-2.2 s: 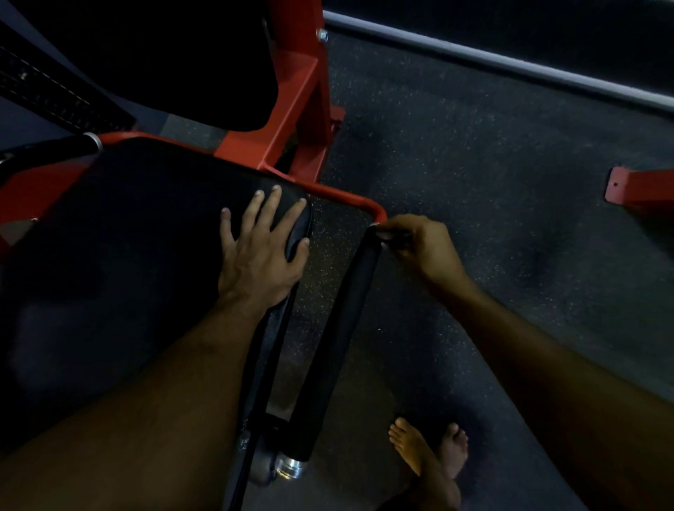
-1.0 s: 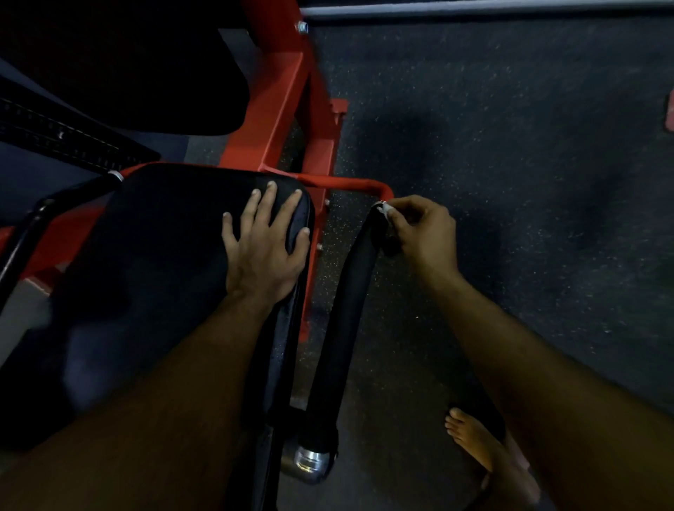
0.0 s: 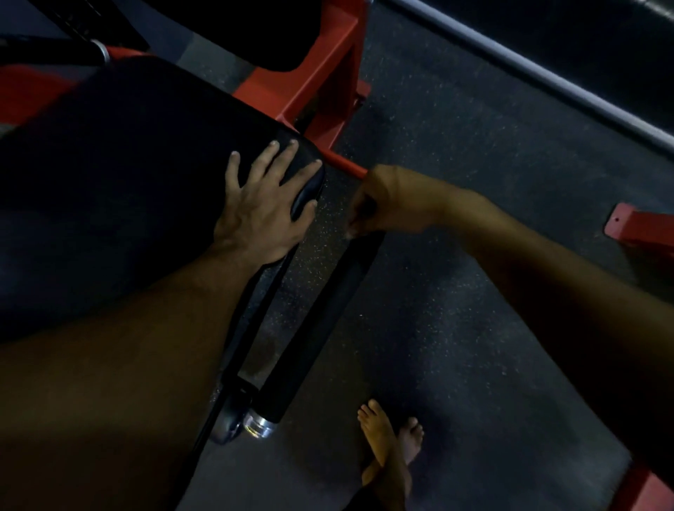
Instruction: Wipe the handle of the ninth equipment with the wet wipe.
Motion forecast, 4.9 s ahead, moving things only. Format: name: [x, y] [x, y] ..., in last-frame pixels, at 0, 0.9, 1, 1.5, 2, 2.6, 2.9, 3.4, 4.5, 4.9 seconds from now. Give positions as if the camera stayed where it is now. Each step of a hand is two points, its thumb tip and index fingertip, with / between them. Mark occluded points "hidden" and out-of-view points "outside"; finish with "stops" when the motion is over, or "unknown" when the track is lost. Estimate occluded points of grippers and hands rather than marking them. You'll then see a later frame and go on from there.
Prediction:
small crumpled white wet wipe: [349, 235] [383, 204] [385, 203] [387, 236] [358, 228] [364, 216] [360, 223] [389, 233] [382, 252] [377, 244]
right hand: [354, 227]/[354, 226] [388, 205]/[386, 203] [390, 203]/[388, 204] [380, 243]/[383, 236] [366, 237]/[359, 230] [369, 225]/[370, 216] [364, 232]/[362, 221] [386, 236]/[388, 228] [385, 256]/[385, 239] [380, 245]/[376, 233]

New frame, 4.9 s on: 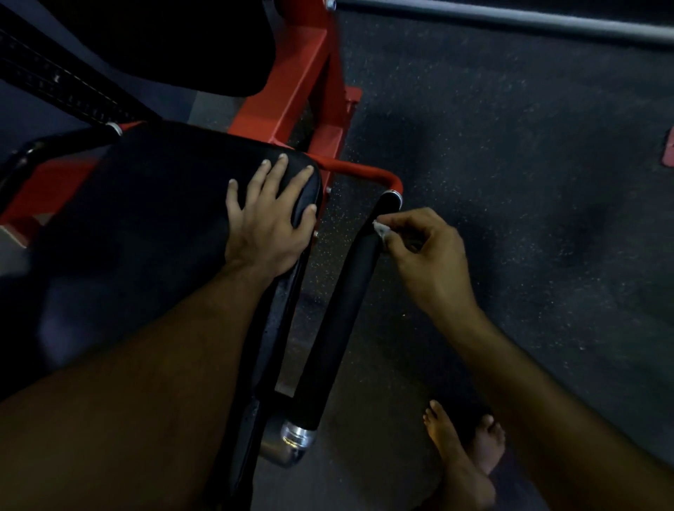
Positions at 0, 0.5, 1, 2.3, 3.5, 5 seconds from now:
small crumpled white wet wipe: [381, 231] [376, 219] [369, 259] [351, 268] [353, 344] [339, 316]
left hand: [307, 207]/[302, 170] [308, 206]/[300, 169] [261, 327]/[211, 294] [264, 323]/[212, 288] [272, 323]/[217, 284] [275, 322]/[217, 283]
right hand: [385, 231]/[377, 220] [387, 226]/[375, 217] [375, 266]/[361, 261] [362, 258]/[358, 268] [348, 340]/[345, 338] [340, 314]/[333, 318]

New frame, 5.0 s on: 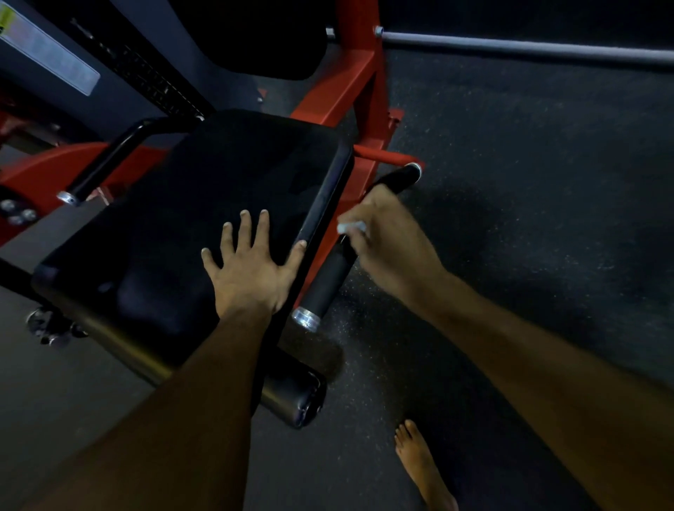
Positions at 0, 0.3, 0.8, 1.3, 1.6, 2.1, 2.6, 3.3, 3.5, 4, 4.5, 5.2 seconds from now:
small crumpled white wet wipe: [351, 228] [370, 216] [387, 207] [369, 241] [358, 262] [347, 237] [345, 236] [315, 238] [289, 318] [316, 335] [346, 313] [312, 276]
left hand: [300, 241]/[259, 210] [300, 241]/[260, 211] [299, 241]/[260, 211] [300, 239]/[261, 210] [299, 240]/[261, 209] [299, 240]/[260, 210] [297, 238]/[259, 209] [276, 235]/[258, 211] stops
right hand: [352, 224]/[346, 231] [368, 218]/[368, 214] [387, 208]/[390, 207] [359, 249]/[355, 235] [347, 271]/[343, 255] [346, 247]/[342, 242] [351, 240]/[349, 232] [319, 249]/[319, 251] [295, 313]/[294, 311] [320, 329]/[315, 320] [354, 297]/[347, 291] [305, 274]/[304, 273]

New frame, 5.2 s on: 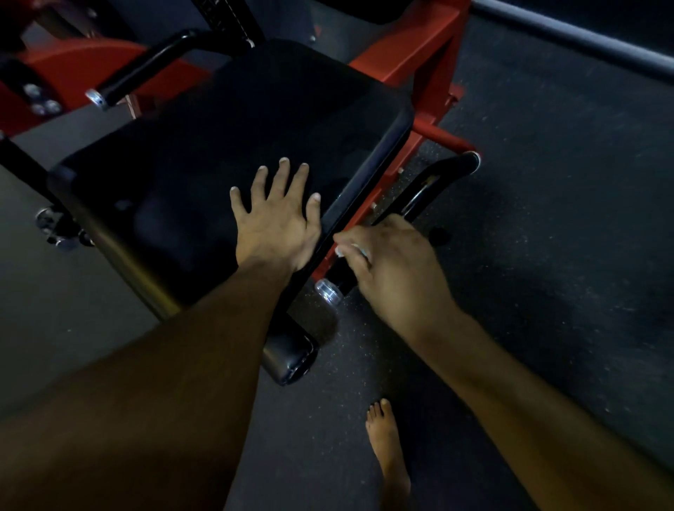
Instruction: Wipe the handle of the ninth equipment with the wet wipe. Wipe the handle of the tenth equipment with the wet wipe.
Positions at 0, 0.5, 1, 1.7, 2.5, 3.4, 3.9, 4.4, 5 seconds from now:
small crumpled white wet wipe: [347, 251] [428, 210] [410, 178] [430, 186] [461, 198] [365, 259] [312, 293] outside hidden
left hand: [312, 194]/[298, 164] [313, 194]/[298, 163] [313, 194]/[300, 163] [315, 194]/[301, 164] [316, 194]/[299, 163] [312, 193]/[296, 165] [306, 196]/[298, 176] [331, 298]/[329, 259] unknown
right hand: [341, 246]/[338, 245] [410, 214]/[410, 198] [425, 190]/[419, 180] [344, 264]/[342, 246] [454, 199]/[442, 193] [392, 177]/[393, 178] [321, 298]/[317, 298] outside unknown

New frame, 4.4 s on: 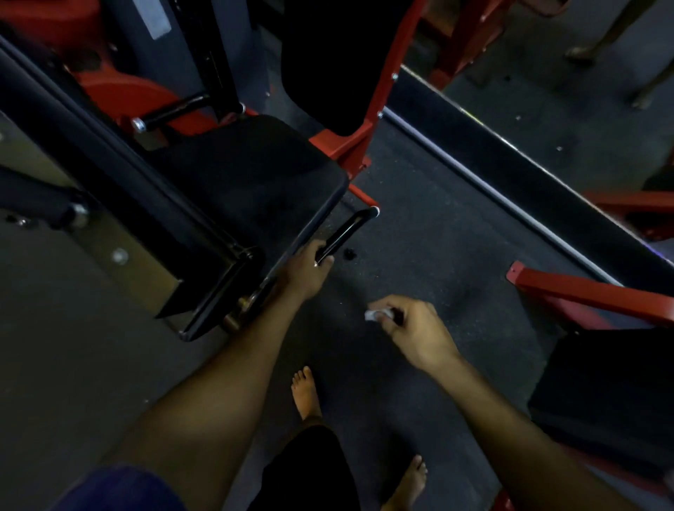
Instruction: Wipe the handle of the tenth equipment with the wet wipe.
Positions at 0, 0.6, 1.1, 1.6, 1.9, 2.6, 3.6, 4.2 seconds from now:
small crumpled white wet wipe: [377, 314] [575, 471] outside outside outside outside outside outside
left hand: [331, 257]/[325, 244] [508, 338]/[508, 323] outside outside outside outside outside outside
right hand: [376, 315]/[368, 309] [572, 469]/[558, 455] outside outside outside outside outside outside

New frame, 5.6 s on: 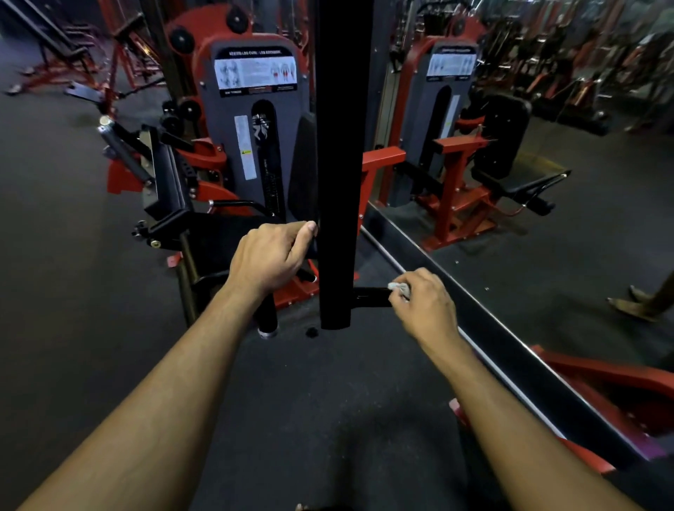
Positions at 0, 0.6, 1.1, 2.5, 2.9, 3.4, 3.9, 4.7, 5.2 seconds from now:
small crumpled white wet wipe: [399, 288] hidden hidden hidden [389, 297] [390, 326] [398, 324] [403, 322] [382, 297]
left hand: [309, 224]/[305, 242] [305, 224]/[304, 240] [307, 230]/[299, 249] [306, 239]/[290, 270] [305, 237]/[293, 270] [304, 236]/[292, 268] [304, 236]/[286, 262] [304, 235]/[289, 259] [299, 231]/[290, 254]
right hand: [399, 289]/[399, 287] [364, 282]/[354, 281] [354, 291]/[349, 292] [363, 301]/[357, 304] [390, 304]/[385, 301] [387, 328]/[388, 317] [399, 325]/[401, 321] [405, 323]/[405, 311] [392, 298]/[381, 291]

